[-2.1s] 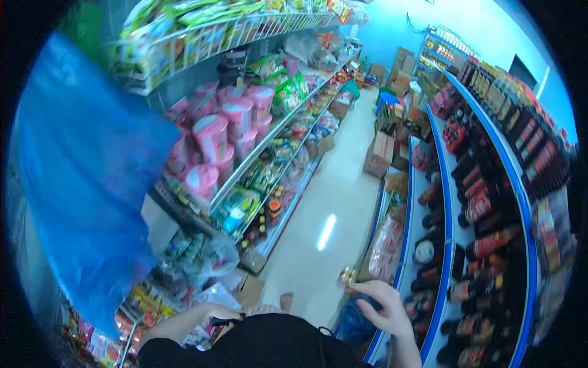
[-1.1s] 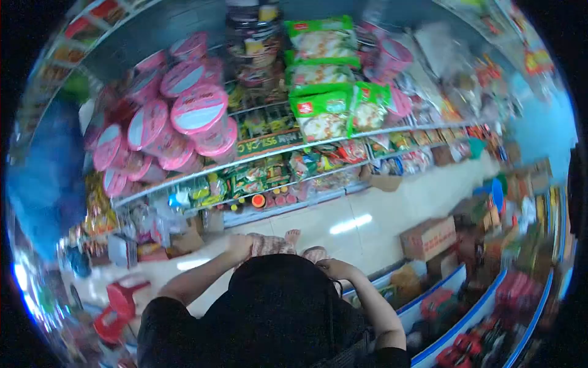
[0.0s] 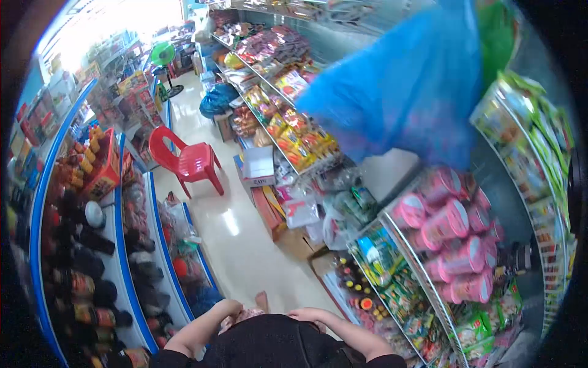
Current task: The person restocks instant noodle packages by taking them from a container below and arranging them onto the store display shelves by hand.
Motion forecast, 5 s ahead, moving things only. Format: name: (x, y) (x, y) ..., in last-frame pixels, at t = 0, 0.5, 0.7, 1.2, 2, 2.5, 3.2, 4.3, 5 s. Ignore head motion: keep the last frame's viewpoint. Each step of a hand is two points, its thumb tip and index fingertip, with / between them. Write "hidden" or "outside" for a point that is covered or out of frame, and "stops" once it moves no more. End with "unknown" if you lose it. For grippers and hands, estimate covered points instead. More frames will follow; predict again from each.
yellow Gau Cay noodle packet: hidden (277, 126) (277, 126) (277, 126) (276, 125) (257, 54) (298, 67) stops
left hand: (233, 319)/(234, 315) (229, 199)/(230, 194) (228, 169)/(230, 167) (265, 126)/(267, 125) (270, 126)/(273, 124) (252, 57)/(254, 53) (297, 56)/(299, 61) (279, 135)/(282, 136) (281, 134)/(283, 134)
right hand: (287, 318)/(285, 317) (258, 202)/(260, 203) (264, 166)/(266, 168) (282, 133)/(281, 135) (275, 126)/(285, 130) (255, 57)/(262, 56) (307, 67)/(313, 68) (287, 149)/(288, 150) (284, 147)/(293, 148)

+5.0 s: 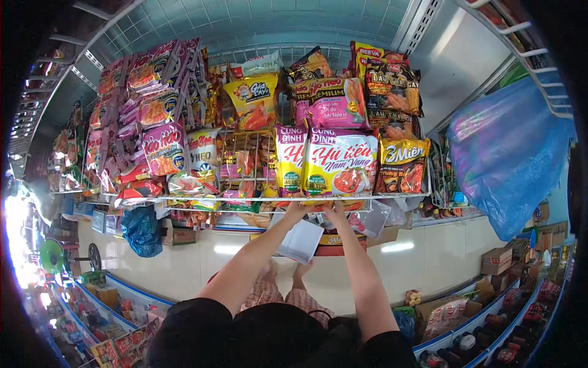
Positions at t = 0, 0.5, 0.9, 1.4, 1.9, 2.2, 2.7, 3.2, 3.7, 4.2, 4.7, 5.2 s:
yellow Gau Cay noodle packet: (314, 206) (308, 211) (289, 224) (230, 100) (248, 119) (245, 105) stops
yellow Gau Cay noodle packet: hidden hidden hidden hidden hidden hidden (314, 205) (291, 217) (242, 129) (256, 124) (247, 133) (249, 132)
left hand: (314, 205)/(309, 200) (299, 201)/(292, 200) (271, 230)/(266, 225) (190, 93)/(183, 81) (220, 120)/(226, 100) (229, 175)/(226, 155) (311, 206)/(297, 192) (279, 224)/(272, 218) (201, 162)/(188, 148) (226, 147)/(219, 129) (220, 172)/(212, 149) unknown
right hand: (322, 207)/(328, 195) (317, 209)/(319, 209) (303, 227)/(310, 222) (251, 90)/(275, 74) (265, 111)/(279, 86) (251, 165)/(257, 123) (319, 204)/(327, 196) (299, 229)/(306, 221) (246, 151)/(256, 136) (240, 155)/(262, 127) (243, 193)/(252, 158) unknown

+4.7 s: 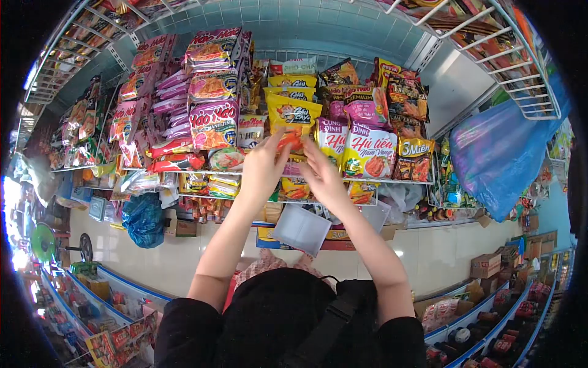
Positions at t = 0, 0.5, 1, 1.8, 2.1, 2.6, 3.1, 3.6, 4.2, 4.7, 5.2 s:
yellow Gau Cay noodle packet: hidden hidden hidden (360, 196) (362, 198) (319, 195) (290, 130) (292, 141) stops
right hand: (302, 164)/(311, 137) (526, 328)/(556, 165) (495, 300)/(530, 228) (367, 193)/(374, 187) (369, 205)/(375, 196) (344, 209)/(354, 188) (306, 127)/(315, 125) (301, 140)/(311, 131) (353, 198)/(355, 192) (371, 174)/(375, 166) (366, 192)/(365, 190)

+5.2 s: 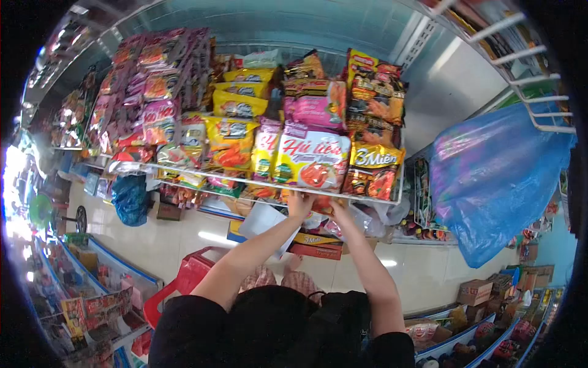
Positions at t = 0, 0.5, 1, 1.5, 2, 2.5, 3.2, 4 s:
yellow Gau Cay noodle packet: (321, 203) (219, 211) (229, 50) (254, 46) stops
yellow Gau Cay noodle packet: hidden hidden hidden hidden hidden hidden (329, 205) (237, 200)
left hand: (314, 195)/(303, 186) (212, 224)/(198, 209) (203, 70)/(192, 62) (233, 49)/(226, 46) (227, 59)/(223, 43) (299, 229)/(307, 217) (327, 198)/(326, 195) (204, 189)/(206, 185)
right hand: (329, 200)/(332, 197) (240, 228)/(247, 206) (244, 77)/(256, 47) (259, 62)/(269, 45) (232, 72)/(226, 44) (310, 238)/(304, 225) (341, 194)/(347, 186) (260, 223)/(268, 202)

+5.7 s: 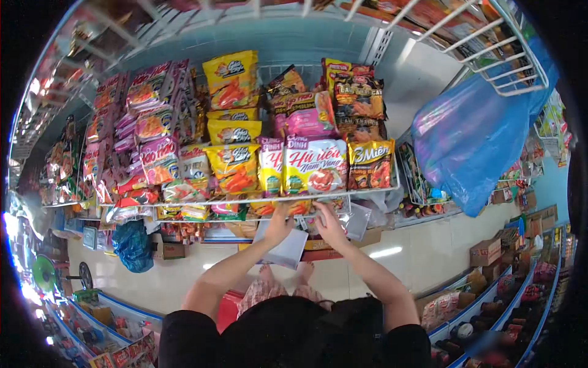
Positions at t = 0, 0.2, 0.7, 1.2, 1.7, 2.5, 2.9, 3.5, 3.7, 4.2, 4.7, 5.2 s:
yellow Gau Cay noodle packet: hidden hidden hidden (293, 224) (205, 172) (225, 101) (227, 91) stops
yellow Gau Cay noodle packet: hidden hidden hidden hidden hidden hidden hidden hidden (300, 211) (267, 226) (210, 126) (222, 116)
left hand: (291, 217)/(291, 204) (295, 196)/(293, 193) (293, 198)/(290, 197) (288, 240)/(284, 237) (205, 189)/(186, 180) (214, 120)/(201, 110) (274, 237)/(275, 225) (303, 210)/(300, 209) (300, 212)/(296, 204) (266, 237)/(252, 232) (207, 143)/(188, 132) (212, 132)/(197, 118)
right hand: (319, 216)/(317, 203) (317, 202)/(317, 198) (310, 194)/(314, 187) (310, 232)/(310, 220) (244, 196)/(234, 170) (234, 120)/(241, 103) (287, 236)/(274, 227) (305, 205)/(303, 208) (310, 202)/(310, 199) (290, 243)/(284, 222) (227, 143)/(233, 109) (232, 138)/(242, 109)

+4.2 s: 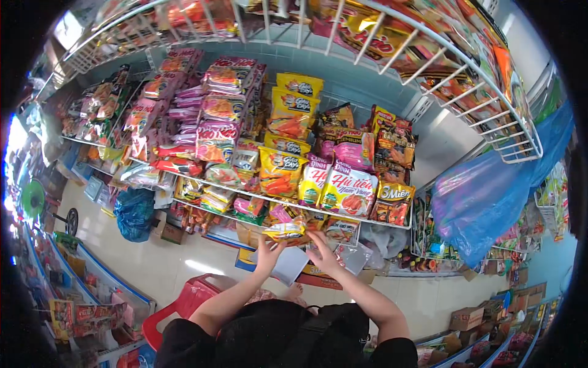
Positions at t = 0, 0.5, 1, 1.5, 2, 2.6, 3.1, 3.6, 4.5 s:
yellow Gau Cay noodle packet: (288, 233) (282, 128) (287, 124) stops
yellow Gau Cay noodle packet: hidden hidden hidden hidden (344, 233) (344, 234) (289, 232) (278, 165) (279, 168)
left hand: (284, 243)/(272, 235) (274, 141)/(260, 126) (275, 135)/(266, 118) (302, 235)/(312, 223) (345, 225)/(342, 222) (337, 234)/(334, 227) (273, 239)/(264, 230) (261, 172)/(252, 162) (299, 236)/(303, 228)
right hand: (307, 252)/(308, 232) (294, 147)/(310, 122) (290, 146)/(305, 125) (317, 248)/(311, 233) (349, 230)/(352, 230) (357, 233)/(353, 234) (302, 251)/(302, 238) (293, 176)/(299, 172) (326, 233)/(320, 227)

